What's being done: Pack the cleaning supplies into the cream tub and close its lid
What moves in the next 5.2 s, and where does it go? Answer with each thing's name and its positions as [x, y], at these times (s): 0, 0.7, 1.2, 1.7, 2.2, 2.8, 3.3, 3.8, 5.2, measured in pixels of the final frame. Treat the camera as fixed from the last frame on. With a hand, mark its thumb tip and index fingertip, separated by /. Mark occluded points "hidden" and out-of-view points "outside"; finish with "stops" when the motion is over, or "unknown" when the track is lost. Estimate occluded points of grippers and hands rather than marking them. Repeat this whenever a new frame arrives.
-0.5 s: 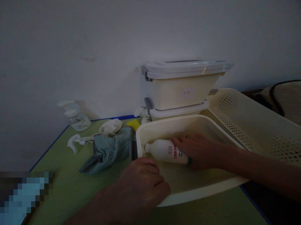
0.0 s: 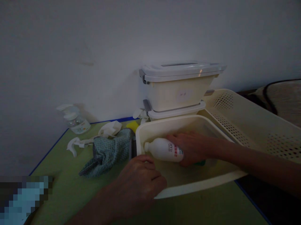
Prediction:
open cream plastic tub: [187, 157] [184, 157] [185, 158] [184, 153] [182, 145] [195, 144] stops
grey-green cleaning cloth: [108, 152] [108, 152] [108, 152] [108, 152] [108, 152] [109, 153] [102, 158] [105, 152] [107, 167]
left hand: [162, 180]/[156, 191] [161, 179]/[155, 189] [158, 179]/[155, 190] [165, 184]/[156, 187] [167, 210]/[169, 171] [112, 163]/[116, 155] [97, 166]/[101, 165] [91, 163]/[101, 161] [132, 128]/[126, 120]
right hand: [181, 163]/[168, 145] [180, 156]/[165, 142] [181, 159]/[165, 143] [182, 161]/[164, 143] unknown

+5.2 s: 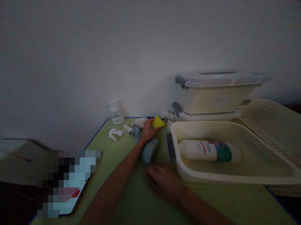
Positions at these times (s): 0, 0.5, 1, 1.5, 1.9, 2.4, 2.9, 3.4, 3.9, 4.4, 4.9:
yellow and green sponge: [159, 122] [159, 116] [158, 121] [154, 122] [147, 141] [147, 153] [149, 153] [149, 152] [149, 152] [145, 151] [150, 153]
left hand: [160, 126]/[155, 119] [158, 115]/[158, 113] [159, 117]/[160, 116] [155, 126]/[156, 115] [148, 156]/[147, 135] [152, 167]/[144, 142] [144, 156]/[146, 143] [144, 155]/[142, 143] [146, 153]/[143, 145] [144, 149]/[146, 144] [145, 155]/[147, 143]
right hand: [150, 175]/[148, 176] [150, 176]/[147, 177] [149, 177]/[147, 176] [150, 176]/[147, 177] [152, 162]/[151, 162] [152, 158]/[156, 153] [154, 161]/[158, 154] [152, 160]/[157, 152] [154, 164]/[152, 155] [154, 164]/[152, 150] [153, 160]/[154, 148]

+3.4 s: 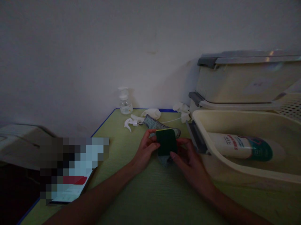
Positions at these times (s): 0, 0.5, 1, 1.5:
left hand: [161, 145]/[157, 132] [164, 143]/[160, 134] [161, 139]/[162, 134] [164, 144]/[164, 132]
right hand: [171, 152]/[175, 143] [174, 156]/[171, 145] [172, 157]/[170, 141] [171, 152]/[171, 139]

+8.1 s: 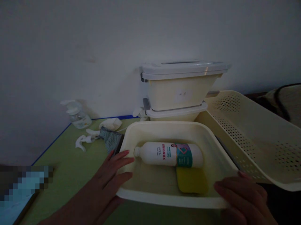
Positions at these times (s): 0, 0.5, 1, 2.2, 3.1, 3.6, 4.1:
open cream plastic tub: [176, 164] [182, 152] stops
grey-green cleaning cloth: [112, 140] [112, 140] [112, 149] [107, 154] [117, 157] [121, 149] [119, 147]
left hand: [119, 192]/[132, 179] [142, 179]/[144, 175] [115, 173]/[117, 153] [100, 153]/[99, 155] [108, 160]/[111, 145] [101, 157]/[106, 142] [82, 126]/[72, 116]

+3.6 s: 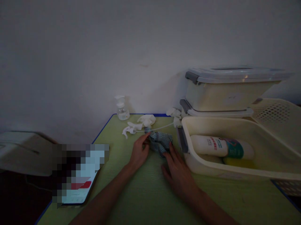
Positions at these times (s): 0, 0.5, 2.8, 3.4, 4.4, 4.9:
grey-green cleaning cloth: [160, 142] [159, 140] [170, 150] stops
white spray trigger with tube: [128, 131] [128, 131] [157, 146] [207, 129] [199, 135] [198, 135]
left hand: [147, 145]/[151, 133] [130, 118]/[123, 109] [162, 146]/[168, 138] [204, 126]/[209, 123] [199, 135]/[200, 133] [199, 135]/[199, 131]

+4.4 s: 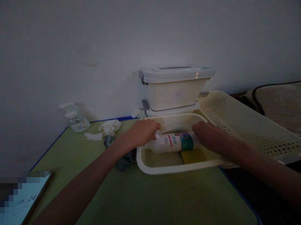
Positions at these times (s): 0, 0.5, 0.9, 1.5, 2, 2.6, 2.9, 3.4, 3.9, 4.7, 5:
grey-green cleaning cloth: [122, 157] [122, 157] [122, 157] [122, 157] [122, 157] [122, 157] [122, 157] [122, 157] [122, 154] [122, 142] [119, 140]
left hand: [155, 135]/[157, 132] [156, 135]/[157, 131] [156, 135]/[156, 131] [156, 136]/[156, 131] [155, 135]/[156, 130] [154, 134]/[154, 126] [143, 127]/[143, 126] [100, 140]/[102, 134] [118, 159]/[120, 149] [113, 143]/[116, 131] [142, 127]/[143, 120]
right hand: [197, 130]/[195, 136] [191, 126]/[191, 130] [187, 123]/[185, 126] [186, 123]/[186, 127] unknown

